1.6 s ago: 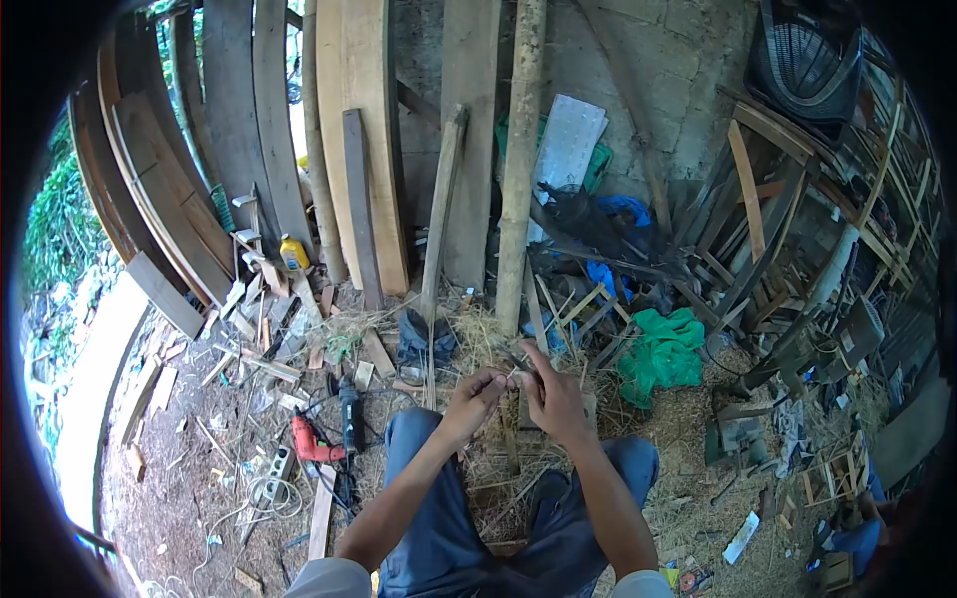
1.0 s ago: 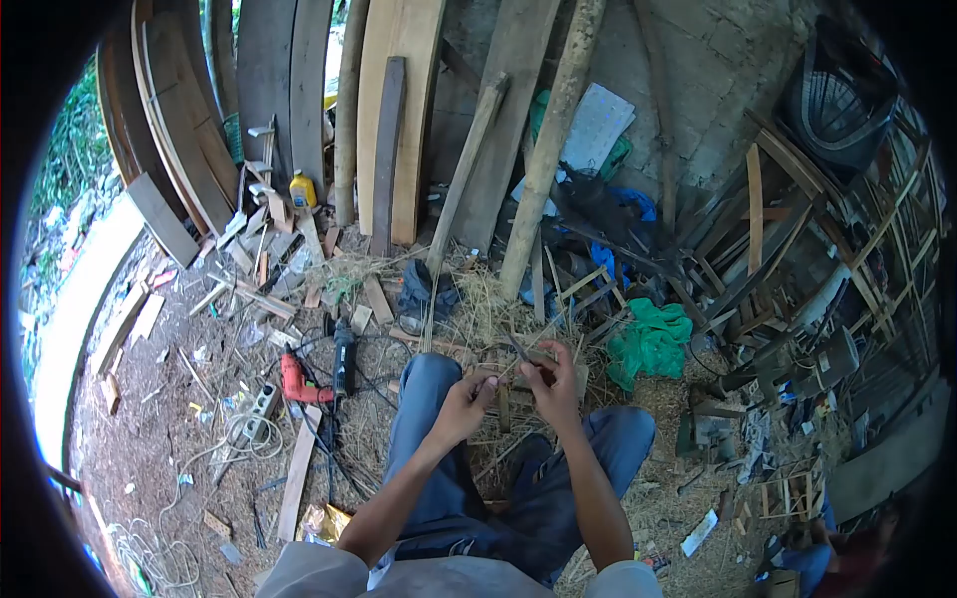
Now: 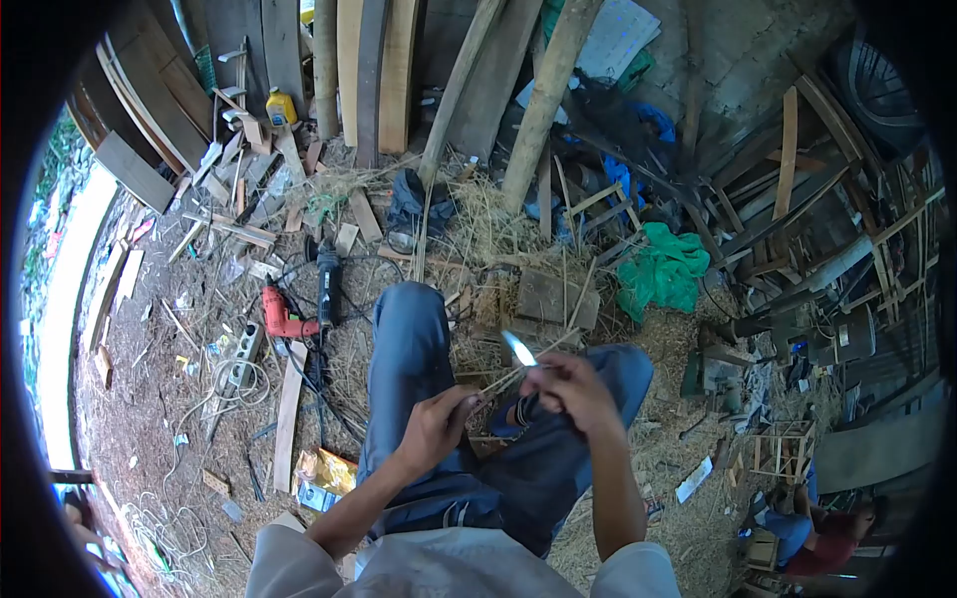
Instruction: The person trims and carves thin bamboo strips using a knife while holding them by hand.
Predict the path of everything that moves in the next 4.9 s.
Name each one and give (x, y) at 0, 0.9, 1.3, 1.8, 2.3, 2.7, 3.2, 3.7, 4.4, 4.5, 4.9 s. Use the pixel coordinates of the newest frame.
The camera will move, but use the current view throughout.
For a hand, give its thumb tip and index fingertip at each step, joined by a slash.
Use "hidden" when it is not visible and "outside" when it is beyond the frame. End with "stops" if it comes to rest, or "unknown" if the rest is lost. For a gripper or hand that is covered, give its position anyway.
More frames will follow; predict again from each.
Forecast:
knife with dark handle: (528, 360) (501, 401) (505, 375) (555, 343) (507, 379) (587, 334) (537, 351) (497, 377) (570, 336) (604, 319) (487, 378)
thin bamboo strip: (519, 372) (536, 377) (523, 356) (506, 357) (537, 355) (503, 358) (527, 364) (530, 355) (534, 368) (533, 368) (526, 350)
left hand: (473, 401)/(477, 394) (492, 409)/(499, 414) (485, 393)/(492, 405) (470, 395)/(474, 404) (486, 397)/(490, 393) (461, 398)/(464, 396) (476, 404)/(479, 395) (482, 393)/(485, 388) (484, 402)/(488, 400) (478, 403)/(480, 401) (477, 392)/(480, 395)
right hand: (535, 369)/(528, 367) (510, 401)/(504, 398) (514, 376)/(509, 378) (561, 351)/(552, 345) (518, 378)/(510, 381) (592, 345)/(581, 344) (545, 359)/(536, 361) (514, 380)/(503, 379) (578, 342)/(566, 343) (596, 335)/(585, 336) (495, 381)/(483, 380)

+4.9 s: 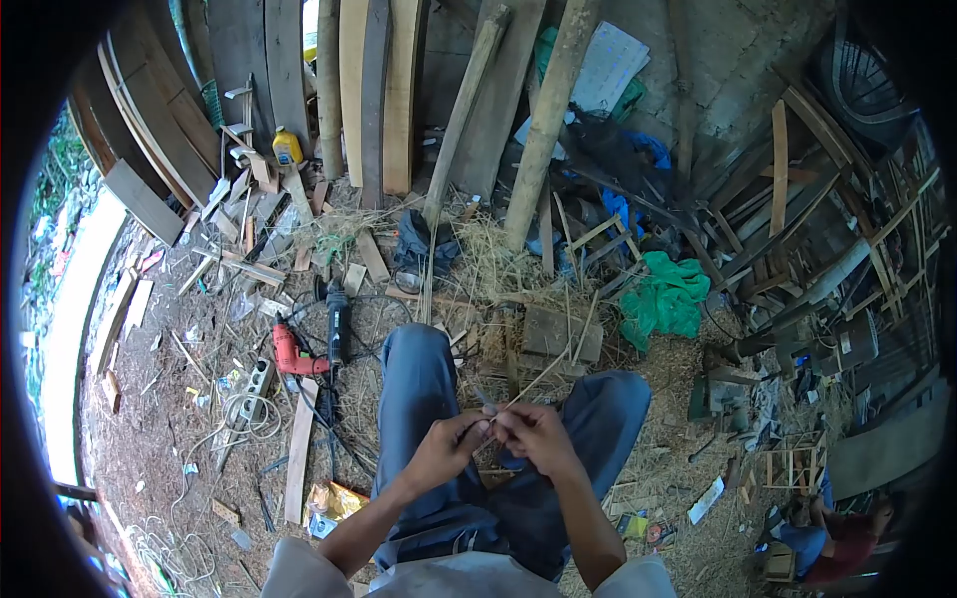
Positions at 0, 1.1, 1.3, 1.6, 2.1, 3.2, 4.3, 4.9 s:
knife with dark handle: (495, 413) (549, 387) (626, 355) (499, 416) (610, 354) (550, 374) (514, 401) (534, 390)
thin bamboo strip: (531, 386) (540, 404) (512, 399) (531, 391) (524, 401) (540, 401) (532, 382) (536, 387)
left hand: (485, 426)/(489, 428) (496, 435)/(500, 451) (471, 438)/(476, 454) (492, 425)/(500, 440) (484, 440)/(488, 455) (499, 429)/(502, 438) stops
right hand: (503, 415)/(491, 415) (551, 395)/(543, 402) (629, 357)/(617, 356) (507, 422)/(495, 420) (610, 360)/(597, 360) (562, 379)/(551, 384) (532, 402)/(520, 404) (545, 396)/(534, 393)

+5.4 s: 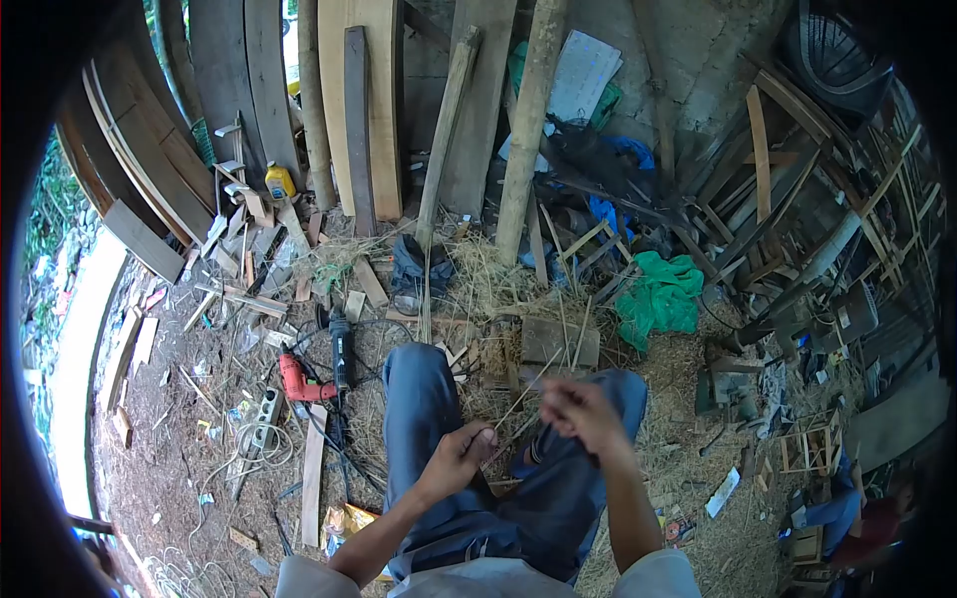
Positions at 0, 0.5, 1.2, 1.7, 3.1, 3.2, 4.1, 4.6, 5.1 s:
knife with dark handle: (541, 389) (563, 367) (557, 362) (550, 382) (571, 359) (572, 365) (514, 404) (550, 378) (558, 368)
thin bamboo strip: (526, 390) (541, 404) (533, 397) (510, 382) (514, 377) (515, 376) (536, 394) (538, 399) (525, 376)
right hand: (552, 389)/(539, 392) (570, 370)/(561, 377) (560, 371)/(550, 378) (558, 384)/(547, 387) (571, 373)/(570, 364) (571, 370)/(569, 358) (523, 410)/(519, 411) (559, 380)/(554, 387) (569, 380)/(561, 378)

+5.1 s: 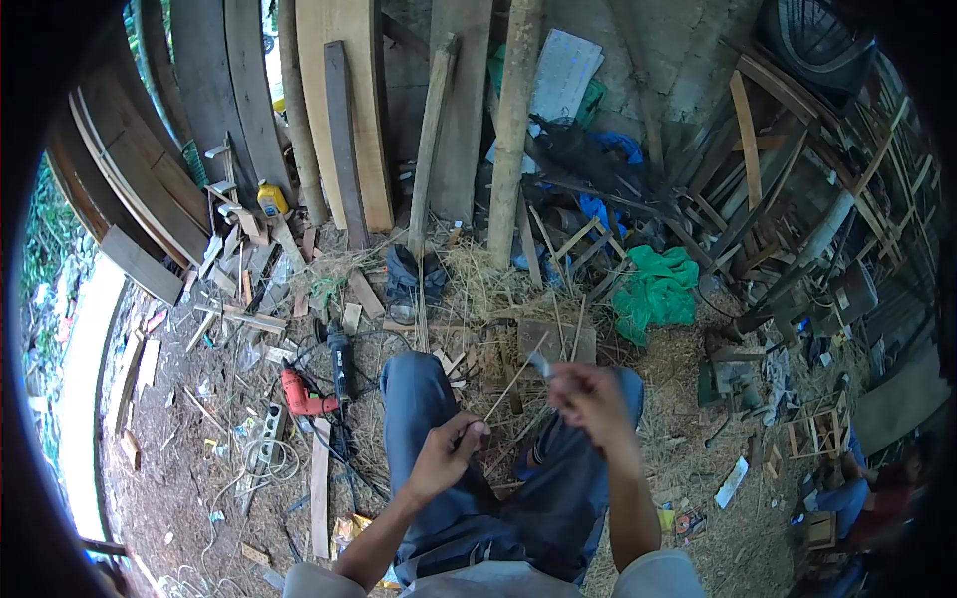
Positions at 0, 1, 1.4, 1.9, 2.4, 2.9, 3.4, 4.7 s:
knife with dark handle: (546, 369) (574, 356) (581, 308) (568, 277) (560, 272) (564, 271) (583, 263) (564, 273)
thin bamboo strip: (514, 380) (556, 379) (565, 329) (574, 284) (568, 273) (574, 270) (574, 276) (569, 278)
left hand: (481, 428)/(485, 432) (527, 410)/(528, 403) (535, 360)/(535, 355) (553, 293)/(553, 290) (545, 289)/(545, 286) (544, 289)/(545, 284) (543, 294)/(545, 288) (553, 286)/(552, 293)
right hand: (557, 381)/(549, 379) (581, 366)/(572, 372) (584, 315)/(578, 323) (573, 275)/(571, 288) (565, 274)/(563, 287) (567, 274)/(564, 289) (582, 272)/(578, 279) (570, 276)/(561, 274)

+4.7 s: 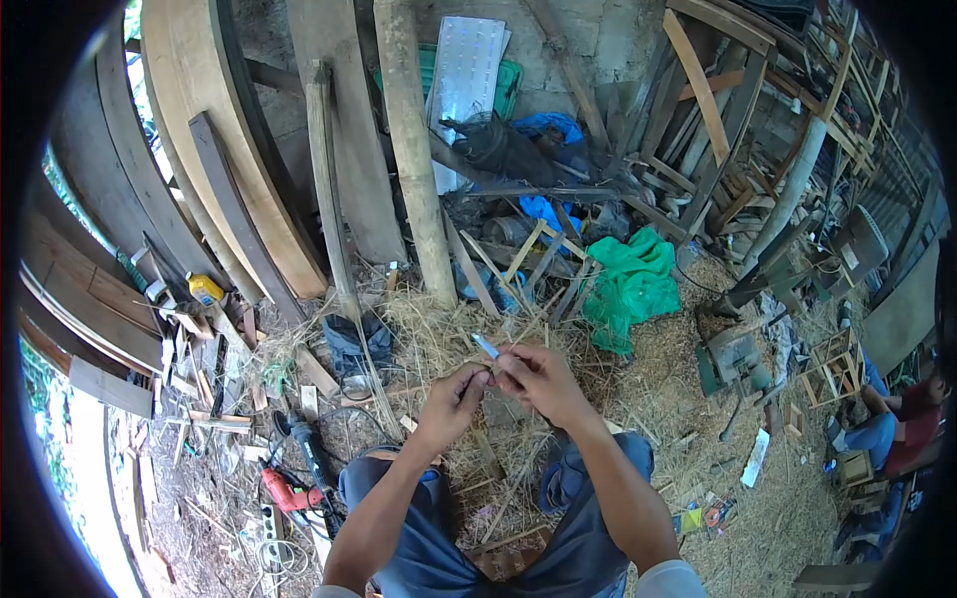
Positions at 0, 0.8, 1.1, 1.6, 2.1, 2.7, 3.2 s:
knife with dark handle: (495, 356) (587, 307) (537, 340) (508, 363) (519, 357) (491, 386) (496, 339)
thin bamboo strip: (504, 359) (497, 356) (453, 335) (443, 355) (457, 412) (495, 391) (477, 362)
left hand: (484, 377)/(488, 380) (469, 388)/(470, 382) (452, 352)/(463, 355) (420, 348)/(424, 346) (430, 452)/(433, 444) (476, 405)/(472, 398) (453, 388)/(449, 380)
right hand: (503, 360)/(492, 355) (589, 306)/(575, 313) (526, 339)/(531, 324) (494, 376)/(493, 376) (501, 345)/(498, 353) (496, 389)/(485, 394) (504, 339)/(499, 347)

